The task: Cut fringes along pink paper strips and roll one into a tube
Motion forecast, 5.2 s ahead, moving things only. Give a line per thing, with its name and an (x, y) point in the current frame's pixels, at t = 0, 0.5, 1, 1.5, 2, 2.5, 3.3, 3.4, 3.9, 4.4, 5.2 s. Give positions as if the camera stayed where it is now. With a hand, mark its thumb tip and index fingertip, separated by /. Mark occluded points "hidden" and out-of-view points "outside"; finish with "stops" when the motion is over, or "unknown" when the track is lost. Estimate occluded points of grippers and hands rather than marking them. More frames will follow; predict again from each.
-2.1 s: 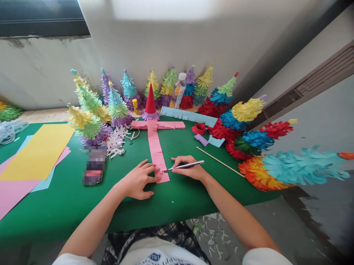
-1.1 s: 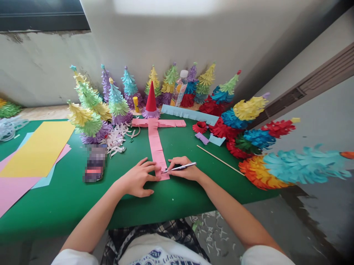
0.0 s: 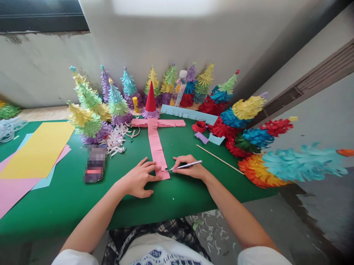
craft knife: (185, 166) (183, 166) (182, 166) (190, 158) (191, 157) (192, 154) (170, 158) (170, 158) (169, 158) (170, 158) (173, 159)
left hand: (151, 193)/(163, 179) (151, 193)/(164, 178) (152, 193)/(166, 178) (164, 176)/(161, 176) (166, 172)/(160, 174) (164, 177)/(163, 174) (151, 158)/(151, 161) (153, 157)/(152, 162) (155, 160)/(152, 163) (157, 162)/(155, 164) (159, 167)/(158, 166)
right hand: (172, 171)/(173, 171) (170, 172)/(171, 171) (169, 172)/(169, 170) (174, 161)/(177, 159) (176, 159)/(178, 158) (182, 147)/(178, 152) (158, 163)/(164, 157) stops

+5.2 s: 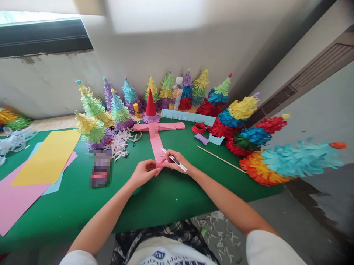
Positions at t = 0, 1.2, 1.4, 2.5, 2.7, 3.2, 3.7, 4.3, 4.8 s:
craft knife: (174, 160) (189, 166) (184, 168) (184, 169) (184, 169) (190, 169) (194, 168) (190, 168) (184, 170)
left hand: (162, 168)/(160, 168) (160, 194)/(168, 181) (160, 194)/(167, 181) (161, 194)/(167, 182) (161, 194)/(167, 182) (160, 193)/(167, 182) (160, 193)/(167, 182) (165, 180)/(167, 180) (162, 188)/(166, 182)
right hand: (161, 165)/(168, 160) (173, 171)/(174, 169) (170, 175)/(172, 172) (170, 177)/(173, 176) (171, 177)/(175, 175) (178, 175)/(182, 175) (180, 174)/(185, 173) (176, 176)/(178, 174) (172, 177)/(173, 175)

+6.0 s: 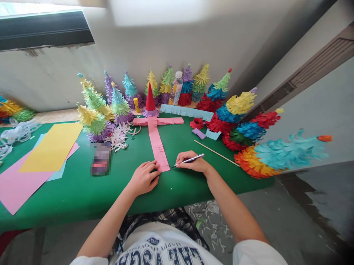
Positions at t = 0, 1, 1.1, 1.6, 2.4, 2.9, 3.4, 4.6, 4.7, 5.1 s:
craft knife: (189, 160) (196, 150) (195, 150) (199, 147) (175, 141) (187, 129) (189, 120) (183, 127) stops
pink fringed paper strip: (157, 144) (155, 140) (159, 141) (167, 168) (166, 166) (167, 164) (167, 163) (164, 158) (164, 158) (167, 157)
left hand: (158, 178)/(162, 174) (154, 161)/(157, 160) (151, 162)/(153, 161) (147, 179)/(147, 180) (148, 177)/(150, 177) (148, 177)/(150, 179) (149, 177)/(151, 178) (143, 160)/(144, 160) (143, 159)/(144, 160) (141, 160)/(145, 159)
right hand: (177, 167)/(181, 167) (184, 145)/(182, 147) (185, 144)/(182, 146) (186, 142)/(189, 140) (176, 135)/(181, 137) (188, 130)/(187, 131) (190, 127)/(187, 124) (160, 160)/(155, 155) (160, 160)/(155, 154) (166, 121)/(164, 121)

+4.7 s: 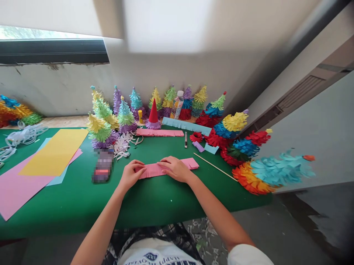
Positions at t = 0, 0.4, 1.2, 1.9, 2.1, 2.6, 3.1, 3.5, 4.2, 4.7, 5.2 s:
pink fringed paper strip: (165, 169) (168, 168) (169, 168) (167, 171) (166, 171) (165, 170) (164, 167) (164, 161) (163, 148) (156, 143) (156, 143)
pink fringed paper strip: (160, 132) (158, 132) (162, 135) (167, 165) (167, 166) (166, 169) (167, 167) (169, 169) (165, 180) (165, 176) (165, 174)
wooden skewer: (215, 166) (215, 166) (215, 166) (215, 166) (215, 166) (215, 166) (215, 166) (215, 166) (215, 166) (211, 163) (162, 172)
right hand: (161, 170)/(157, 164) (168, 133)/(166, 132) (172, 134)/(172, 133) (176, 162)/(176, 162) (175, 163)/(175, 163) (175, 163)/(175, 164) (180, 161)/(178, 163) (181, 164)/(180, 165) (178, 173)/(177, 175) (208, 163)/(206, 160) (176, 170)/(171, 172)

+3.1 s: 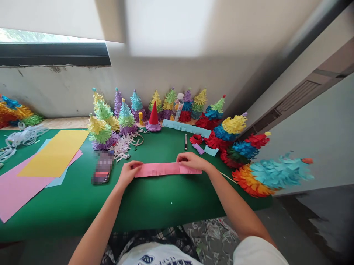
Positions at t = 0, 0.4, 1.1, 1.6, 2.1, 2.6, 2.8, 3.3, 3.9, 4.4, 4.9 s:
pink fringed paper strip: (165, 169) (164, 163) (163, 149) (156, 144) stops
pink fringed paper strip: (168, 169) (169, 171) (165, 182) (165, 178) (166, 176) (168, 175) stops
wooden skewer: (223, 174) (223, 174) (223, 174) (211, 165) (161, 175) (153, 173) (155, 172) stops
left hand: (141, 166)/(143, 164) (140, 162)/(142, 161) (138, 143)/(143, 140) (138, 155)/(144, 151) (137, 177)/(142, 177) (141, 175)/(145, 176) (140, 173)/(145, 176) (138, 173)/(145, 173) (144, 174)/(147, 174) (145, 176)/(147, 178) (144, 172)/(147, 172)
right hand: (180, 163)/(178, 165) (181, 166)/(180, 167) (179, 175)/(177, 177) (209, 165)/(206, 162) (177, 172)/(172, 174) (156, 171)/(154, 173) (164, 169)/(160, 172) (166, 170)/(162, 170) (164, 169)/(163, 170) (167, 171)/(164, 172) (167, 168)/(163, 170)

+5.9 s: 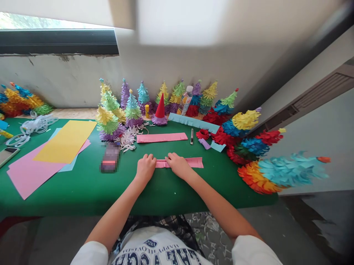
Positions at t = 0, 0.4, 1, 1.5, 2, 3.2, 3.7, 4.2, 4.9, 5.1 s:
pink fringed paper strip: (170, 163) (171, 163) (172, 162) (172, 165) (172, 165) (173, 167) (173, 171) (173, 173) (175, 173) (173, 167)
wooden skewer: (162, 160) (162, 159) (163, 161) (163, 163) (162, 164) (163, 167) (163, 170) (163, 172) (163, 173) (162, 168)
left hand: (152, 161)/(154, 164) (152, 163)/(154, 164) (158, 174)/(155, 162) (159, 177)/(156, 163) (160, 177)/(157, 162) (161, 180)/(158, 165) (161, 183)/(159, 169) (161, 184)/(161, 169) (162, 184)/(159, 171) (157, 172)/(158, 166)
right hand: (168, 160)/(167, 161) (169, 160)/(167, 162) (160, 174)/(166, 160) (163, 177)/(167, 163) (162, 174)/(165, 163) (164, 178)/(167, 165) (164, 182)/(167, 169) (165, 183)/(168, 170) (165, 183)/(166, 171) (167, 174)/(164, 165)

